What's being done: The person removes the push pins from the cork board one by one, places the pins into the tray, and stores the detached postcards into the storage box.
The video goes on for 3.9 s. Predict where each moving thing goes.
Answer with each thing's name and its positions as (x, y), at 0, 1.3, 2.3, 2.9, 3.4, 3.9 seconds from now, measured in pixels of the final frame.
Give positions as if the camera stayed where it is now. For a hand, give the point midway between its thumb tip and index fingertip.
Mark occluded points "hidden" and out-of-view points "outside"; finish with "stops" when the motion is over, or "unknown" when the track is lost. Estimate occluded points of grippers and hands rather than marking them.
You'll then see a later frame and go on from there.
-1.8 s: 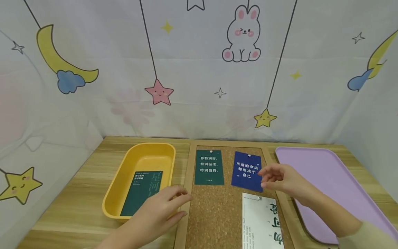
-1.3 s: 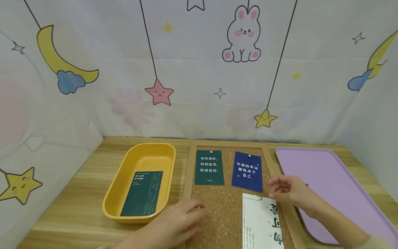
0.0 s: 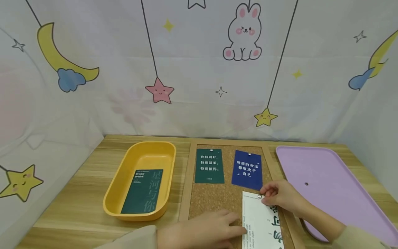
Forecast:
left hand: (238, 237) (251, 241) stops

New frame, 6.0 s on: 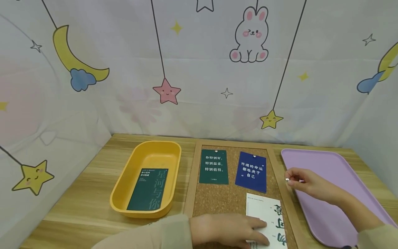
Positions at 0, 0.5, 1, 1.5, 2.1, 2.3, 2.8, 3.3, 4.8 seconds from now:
silver push pin: (287, 179) (295, 177) (301, 176) (309, 175) (317, 179) (319, 181) (318, 184) stops
right hand: (281, 180) (289, 177) (295, 177) (303, 177) (310, 181) (312, 183) (311, 185) (311, 186) (304, 170)

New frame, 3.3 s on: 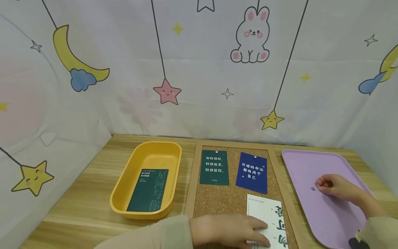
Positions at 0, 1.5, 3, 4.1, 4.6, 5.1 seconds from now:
left hand: (255, 244) (249, 232) (205, 199) (131, 166) (125, 167) (124, 171)
right hand: (312, 187) (305, 171) (271, 193) (260, 205) stops

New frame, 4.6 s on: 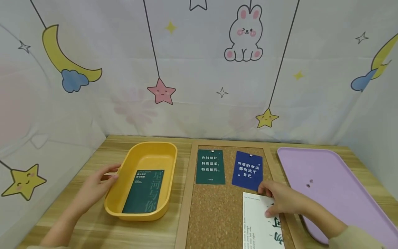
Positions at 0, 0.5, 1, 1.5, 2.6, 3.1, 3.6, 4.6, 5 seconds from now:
white postcard with green characters: (262, 223) (262, 222) (262, 221) (261, 222) (256, 222) (254, 224) (252, 226) (251, 224) (252, 220)

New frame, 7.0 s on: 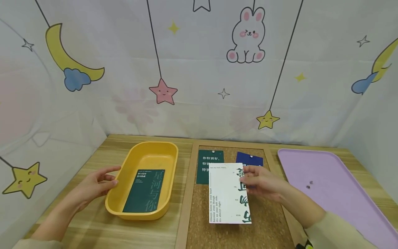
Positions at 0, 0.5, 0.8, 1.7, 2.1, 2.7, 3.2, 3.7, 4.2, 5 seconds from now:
white postcard with green characters: (228, 192) (218, 188) (212, 186) (196, 179) (187, 175) (177, 174) (169, 173) (160, 174) (154, 176) (143, 186)
right hand: (235, 177) (224, 173) (219, 171) (205, 165) (198, 163) unknown

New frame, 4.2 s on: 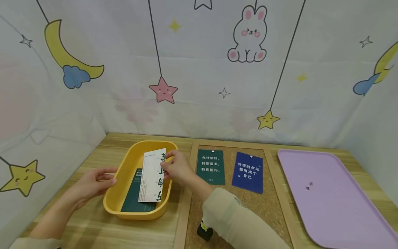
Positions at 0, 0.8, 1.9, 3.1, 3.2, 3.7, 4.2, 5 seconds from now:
white postcard with green characters: (152, 176) (142, 186) stops
left hand: (116, 175) (116, 175) (116, 175) (115, 171) (116, 171) (133, 177) (158, 193) (192, 203)
right hand: (159, 161) (151, 167) (153, 170) (173, 169) (177, 169) (198, 168) (212, 171) (228, 172)

